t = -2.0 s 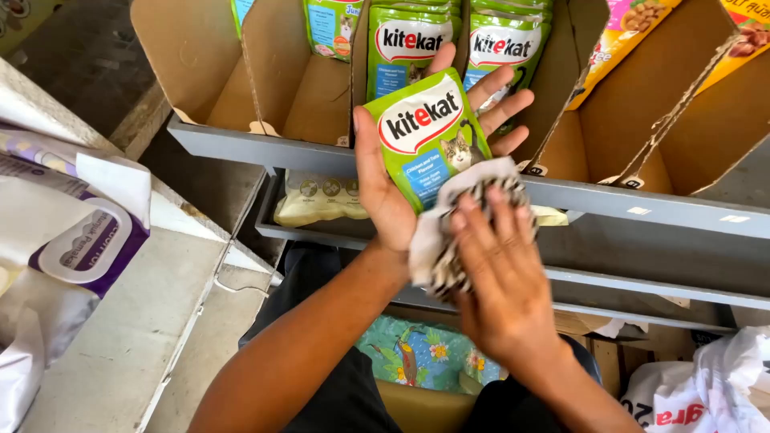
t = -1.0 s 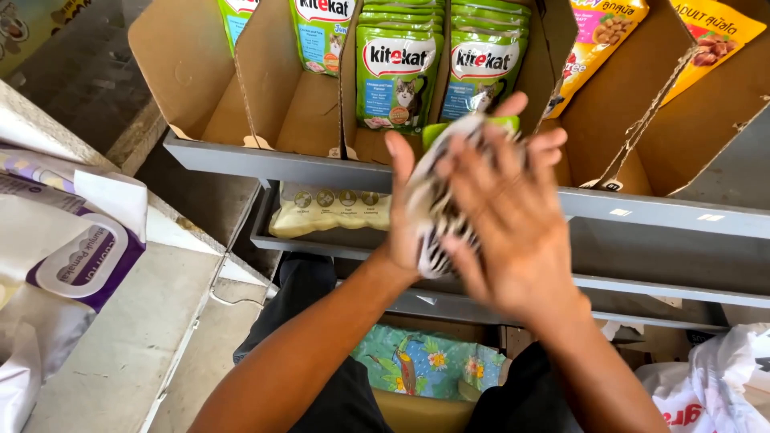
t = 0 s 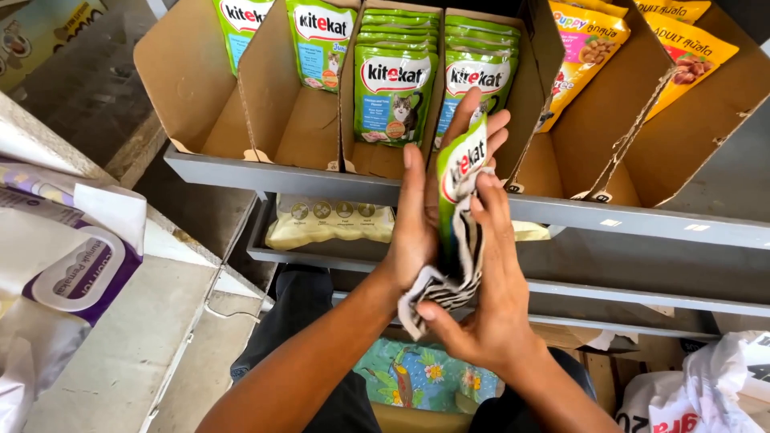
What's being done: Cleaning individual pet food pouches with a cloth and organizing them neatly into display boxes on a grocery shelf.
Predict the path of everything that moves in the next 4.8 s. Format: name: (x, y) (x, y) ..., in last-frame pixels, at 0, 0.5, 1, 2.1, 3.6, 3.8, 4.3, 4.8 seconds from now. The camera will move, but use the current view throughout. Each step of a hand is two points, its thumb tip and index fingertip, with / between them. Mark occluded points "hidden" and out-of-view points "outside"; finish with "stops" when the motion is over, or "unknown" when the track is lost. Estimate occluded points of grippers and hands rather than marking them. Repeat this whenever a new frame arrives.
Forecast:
green Kitekat pouch: (461, 180) (518, 200) (473, 183) (461, 156) (470, 162) (486, 147) (477, 168) (498, 158)
zebra-striped cloth: (455, 265) (533, 287) (515, 195) (490, 202) (478, 216) (467, 218) (469, 236) (468, 233)
left hand: (412, 149)/(478, 98) (508, 173)/(527, 138) (415, 142)/(512, 121) (408, 154)/(507, 155) (406, 148)/(509, 131) (420, 155)/(496, 160) (420, 145)/(506, 123) (440, 154)/(523, 138)
right hand: (414, 300)/(469, 205) (548, 256)/(548, 237) (501, 211)/(516, 172) (468, 232)/(491, 156) (464, 248)/(484, 171) (454, 250)/(466, 171) (454, 270)/(473, 195) (455, 266)/(465, 191)

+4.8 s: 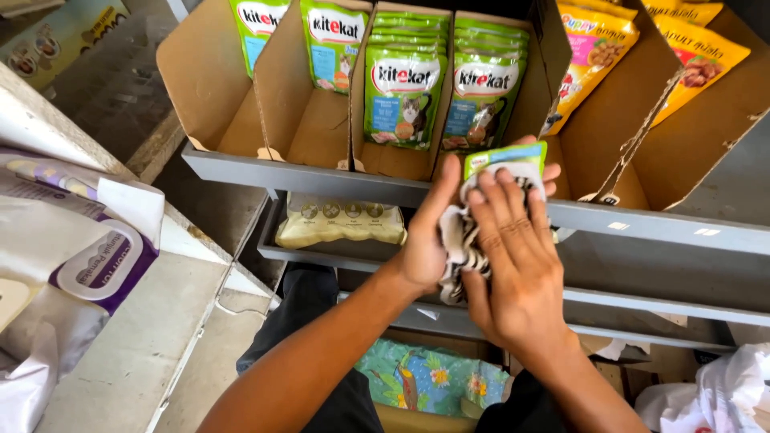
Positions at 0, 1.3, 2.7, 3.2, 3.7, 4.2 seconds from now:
green Kitekat pouch: (505, 162) (469, 172) (485, 166) (542, 201) (524, 201) (353, 94)
zebra-striped cloth: (475, 235) (465, 244) (474, 251) (544, 292) (520, 295) (483, 245)
left hand: (448, 158)/(530, 144) (431, 145)/(507, 121) (391, 159)/(495, 109) (509, 183)/(521, 137) (498, 175)/(507, 138) (298, 73)/(272, 37)
right hand: (462, 267)/(473, 194) (435, 289)/(445, 223) (446, 258)/(488, 181) (576, 248)/(564, 233) (554, 252)/(535, 243) (475, 233)/(510, 179)

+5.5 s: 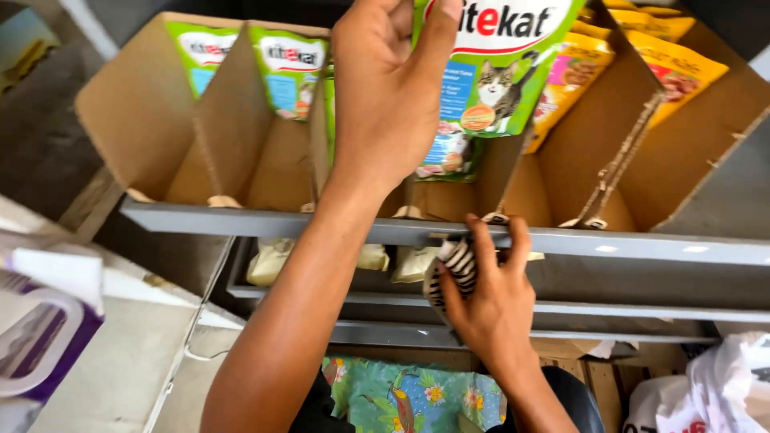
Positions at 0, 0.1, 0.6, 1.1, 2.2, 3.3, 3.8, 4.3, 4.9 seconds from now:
green Kitekat pouch: (493, 60) (504, 71) (472, 133) (435, 126) stops
zebra-striped cloth: (454, 271) (453, 267) (452, 264) (446, 258) (445, 224) (434, 226) (428, 220) (423, 215) (426, 253)
green Kitekat pouch: hidden hidden hidden outside outside outside outside outside (407, 95)
left hand: (456, 7)/outside (473, 15)/outside (440, 88)/(455, 78) (506, 164)/(470, 174) (478, 42)/(461, 61) outside outside outside (345, 39)/outside
right hand: (443, 266)/(473, 217) (443, 268)/(473, 215) (446, 274)/(470, 215) (437, 263)/(471, 212) (431, 231)/(460, 193) (417, 231)/(449, 194) unknown

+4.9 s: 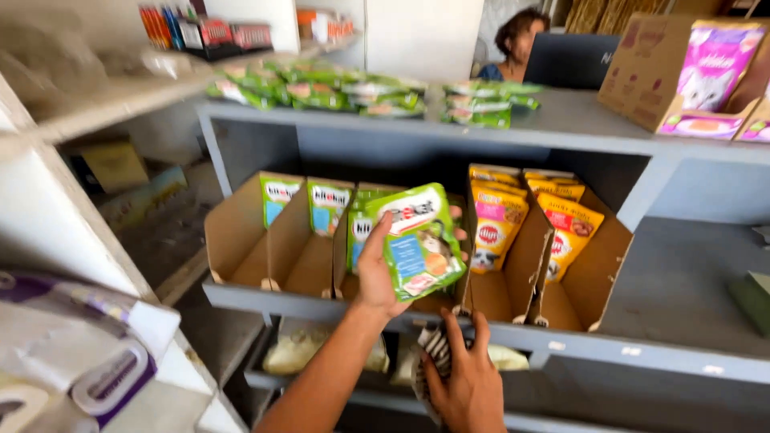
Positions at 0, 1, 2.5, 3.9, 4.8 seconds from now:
zebra-striped cloth: (433, 355) (433, 347) (417, 343) (425, 348) (441, 334)
green Kitekat pouch: (416, 241) (449, 298) (460, 300) (423, 293) (415, 328)
left hand: (388, 213)/(440, 196) (411, 286)/(483, 283) (413, 298)/(477, 290) (415, 309)/(450, 312) (415, 307)/(453, 305)
right hand: (426, 360)/(448, 311) (400, 389)/(412, 323) (405, 382)/(398, 314) (410, 389)/(405, 317) (426, 365)/(432, 298)

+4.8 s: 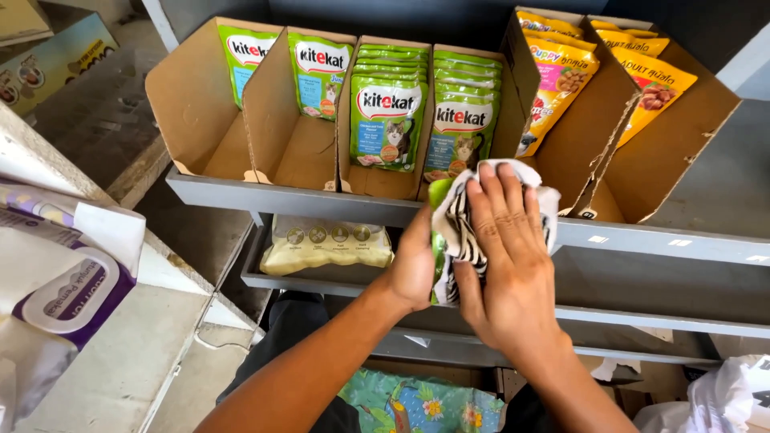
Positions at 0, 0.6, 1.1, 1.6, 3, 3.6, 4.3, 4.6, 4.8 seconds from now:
zebra-striped cloth: (481, 229) (454, 245) (468, 235) (452, 252) (463, 250) (459, 246) (467, 239) (448, 259) (448, 250)
green Kitekat pouch: (440, 223) (459, 186) (442, 193) (445, 191) (445, 195) (440, 193) (447, 210) (447, 193) (453, 185)
left hand: (437, 197)/(483, 193) (436, 187)/(511, 175) (441, 191)/(491, 197) (416, 189)/(494, 157) (432, 193)/(507, 171) (426, 190)/(502, 178) (415, 180)/(502, 168) (393, 165)/(499, 162) (409, 169)/(507, 169)
right hand: (458, 264)/(472, 184) (431, 287)/(436, 208) (450, 266)/(464, 186) (432, 288)/(437, 211) (442, 286)/(448, 205) (434, 280)/(449, 199) (448, 259)/(472, 189) (429, 289)/(433, 214) (421, 287)/(434, 205)

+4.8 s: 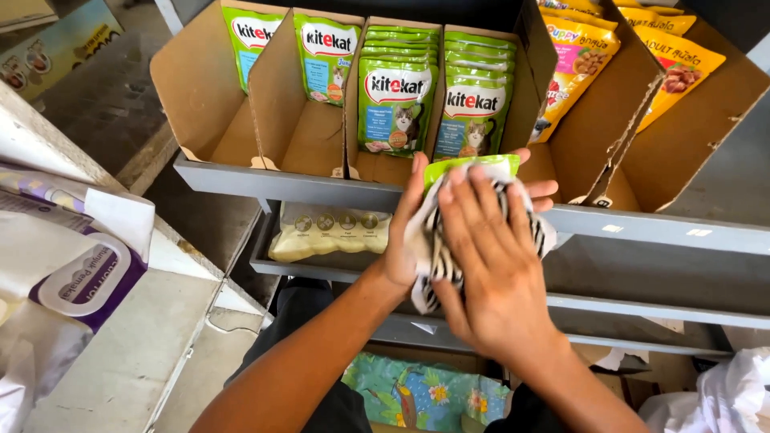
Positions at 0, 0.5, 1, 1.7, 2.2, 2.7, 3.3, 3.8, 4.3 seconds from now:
zebra-striped cloth: (457, 238) (441, 268) (448, 237) (459, 233) (456, 276) (589, 251) (437, 227) (427, 250) (451, 232)
green Kitekat pouch: (463, 171) (453, 189) (450, 171) (434, 189) (440, 203) (451, 209) (446, 163) (435, 177) (438, 193)
left hand: (418, 154)/(520, 155) (398, 157)/(491, 134) (422, 158)/(497, 129) (398, 149)/(481, 119) (387, 149)/(475, 121) (431, 160)/(503, 123) (405, 145)/(487, 128) (385, 145)/(476, 116) (420, 161)/(490, 129)
right hand: (429, 276)/(443, 191) (420, 312)/(422, 232) (430, 283)/(429, 207) (451, 268)/(460, 191) (454, 312)/(452, 241) (586, 261)/(609, 185) (425, 274)/(422, 205) (414, 293)/(414, 223) (449, 267)/(455, 192)

